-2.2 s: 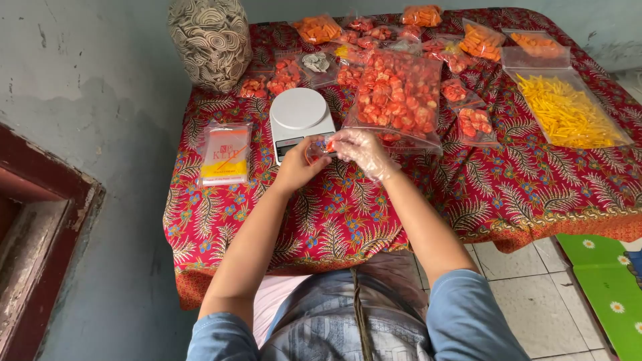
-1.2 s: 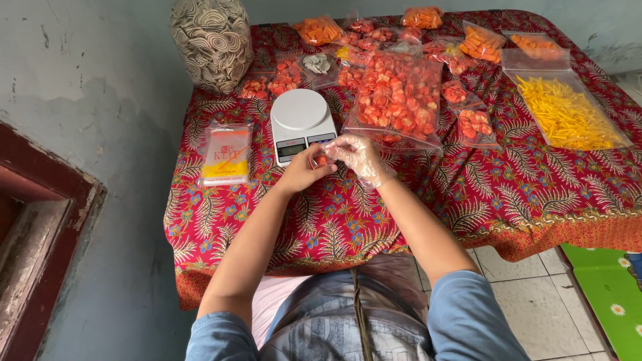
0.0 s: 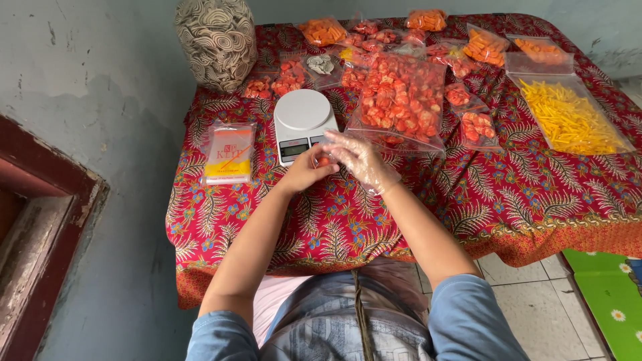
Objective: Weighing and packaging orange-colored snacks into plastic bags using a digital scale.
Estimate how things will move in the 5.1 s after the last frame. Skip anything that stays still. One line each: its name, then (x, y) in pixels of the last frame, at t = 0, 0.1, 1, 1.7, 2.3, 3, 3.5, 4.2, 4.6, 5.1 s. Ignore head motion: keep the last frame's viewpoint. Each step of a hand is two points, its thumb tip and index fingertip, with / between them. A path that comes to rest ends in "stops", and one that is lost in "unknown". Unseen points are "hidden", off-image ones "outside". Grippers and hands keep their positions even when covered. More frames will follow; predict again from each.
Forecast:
small clear zip bag with red-orange snacks: (323, 158) (318, 152) (308, 143) (298, 133) (304, 130) (309, 137) (311, 146) (330, 177) stops
handful of red-orange snacks: hidden hidden hidden hidden (390, 138) (390, 136) (381, 137) (352, 147) (355, 149) (353, 152)
left hand: (338, 171)/(337, 153) (334, 159)/(326, 140) (319, 146)/(313, 138) (314, 148)/(297, 121) (314, 137)/(314, 128) (316, 145)/(309, 134) (315, 143)/(317, 137) (333, 174)/(339, 165) (339, 162)/(340, 162) (326, 153)/(336, 156)
right hand: (331, 150)/(321, 132) (343, 137)/(334, 125) (332, 156)/(332, 151) (383, 146)/(388, 131) (390, 139)/(392, 132) (385, 142)/(383, 137) (373, 139)/(379, 131) (348, 145)/(353, 139) (347, 151)/(352, 146) (345, 155)/(349, 151)

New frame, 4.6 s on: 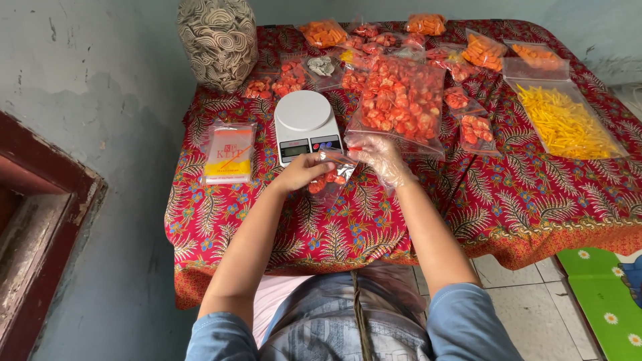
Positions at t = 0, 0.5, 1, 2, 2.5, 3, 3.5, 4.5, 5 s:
small clear zip bag with red-orange snacks: (329, 175) (329, 175) (329, 174) (316, 144) (310, 138) (301, 134) (306, 137) (299, 131) (302, 136)
left hand: (339, 163)/(341, 163) (327, 154)/(336, 157) (332, 157)/(338, 159) (306, 131)/(315, 134) (314, 144)/(302, 121) (313, 145)/(299, 122) (309, 136)/(309, 136) (314, 144)/(306, 130) (320, 150)/(310, 126)
right hand: (347, 153)/(352, 148) (345, 157)/(350, 152) (343, 165)/(347, 158) (349, 153)/(347, 147) (359, 152)/(363, 140) (374, 151)/(385, 130) (386, 148)/(378, 137) (389, 144)/(388, 129) (380, 138)/(386, 133)

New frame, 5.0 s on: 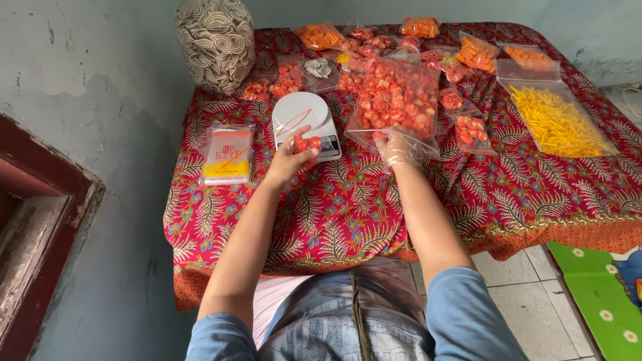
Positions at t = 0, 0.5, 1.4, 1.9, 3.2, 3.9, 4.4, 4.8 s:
small clear zip bag with red-orange snacks: (300, 137) (306, 143) (325, 163) (326, 161) (290, 131) (287, 133) (287, 133) (294, 136)
handful of red-orange snacks: (380, 135) (381, 134) (358, 139) (353, 146) hidden hidden hidden hidden
left hand: (318, 151)/(308, 128) (312, 147)/(312, 133) (325, 170)/(330, 158) (326, 168)/(333, 154) (296, 142)/(289, 122) (290, 141)/(285, 123) (290, 143)/(288, 125) (297, 145)/(296, 128)
right hand: (376, 139)/(382, 134) (376, 141)/(380, 134) (358, 139)/(359, 136) (352, 143)/(350, 140) (383, 146)/(379, 134) (383, 140)/(380, 140) (371, 134)/(380, 136) (368, 133)/(374, 130)

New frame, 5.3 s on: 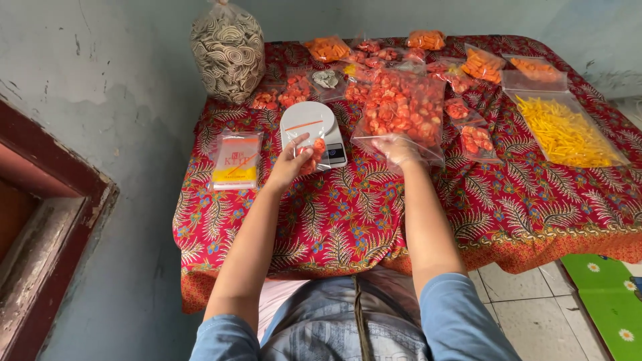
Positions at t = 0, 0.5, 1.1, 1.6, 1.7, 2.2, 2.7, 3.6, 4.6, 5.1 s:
small clear zip bag with red-orange snacks: (307, 146) (323, 165) (327, 172) (327, 172) (326, 172) (326, 171) (325, 171) (317, 155) (293, 133) (291, 132)
handful of red-orange snacks: hidden (360, 151) (342, 153) (338, 154) (339, 154) hidden hidden hidden hidden hidden
left hand: (311, 152)/(308, 136) (323, 170)/(327, 153) (328, 180)/(337, 160) (329, 182)/(337, 162) (328, 181)/(336, 163) (327, 178)/(336, 159) (327, 170)/(331, 159) (316, 153)/(319, 144) (310, 149)/(302, 137) (303, 144)/(297, 136)
right hand: (374, 144)/(376, 143) (358, 150)/(356, 151) (338, 159)/(341, 151) (334, 162)/(337, 150) (334, 160)/(339, 152) (346, 142)/(339, 138) (346, 142)/(343, 131) (344, 133)/(344, 123) (346, 158)/(345, 159) (374, 168)/(383, 147)

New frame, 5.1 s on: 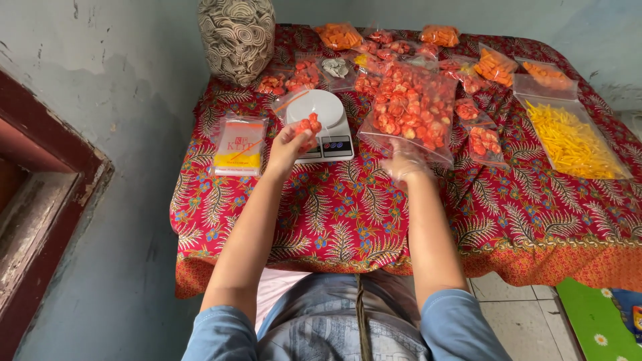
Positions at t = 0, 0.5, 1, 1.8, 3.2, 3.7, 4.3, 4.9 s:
small clear zip bag with red-orange snacks: (300, 118) (308, 128) (301, 130) (295, 130) (311, 139) (315, 142) (331, 162) (331, 165)
handful of red-orange snacks: hidden hidden hidden hidden hidden (392, 157) (363, 131) (352, 137)
left hand: (311, 131)/(306, 123) (314, 139)/(305, 127) (309, 134)/(307, 128) (305, 134)/(301, 126) (309, 129)/(315, 127) (319, 148)/(319, 131) (331, 165)/(340, 149) (328, 169)/(338, 157)
right hand: (382, 162)/(392, 141) (389, 152)/(397, 135) (387, 131)/(391, 123) (394, 132)/(391, 125) (391, 121)/(398, 120) (387, 146)/(396, 141) (374, 126)/(371, 119) (346, 142)/(345, 134)

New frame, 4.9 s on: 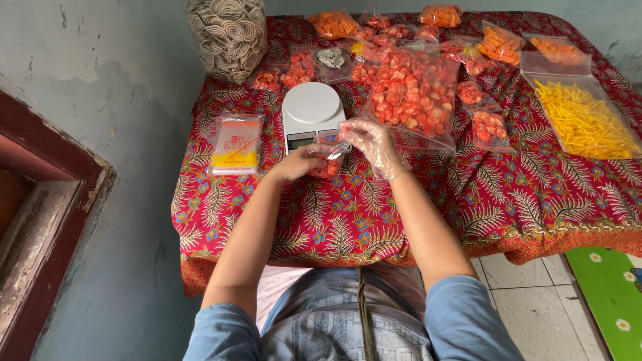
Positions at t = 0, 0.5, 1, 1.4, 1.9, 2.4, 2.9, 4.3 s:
small clear zip bag with red-orange snacks: (328, 158) (328, 158) (310, 134) (301, 128) (290, 122) (294, 123) (298, 126) (317, 143)
left hand: (325, 163)/(335, 150) (326, 164)/(334, 152) (306, 120)/(320, 124) (310, 129)/(308, 118) (301, 125)/(298, 120) (294, 120)/(296, 112) (293, 119)/(300, 112) (331, 152)/(335, 137)
right hand: (339, 135)/(339, 126) (339, 133)/(340, 120) (365, 122)/(359, 127) (364, 154)/(367, 137) (397, 144)/(400, 127) (385, 129)/(382, 116) (382, 119)/(380, 116) (324, 124)/(324, 121)

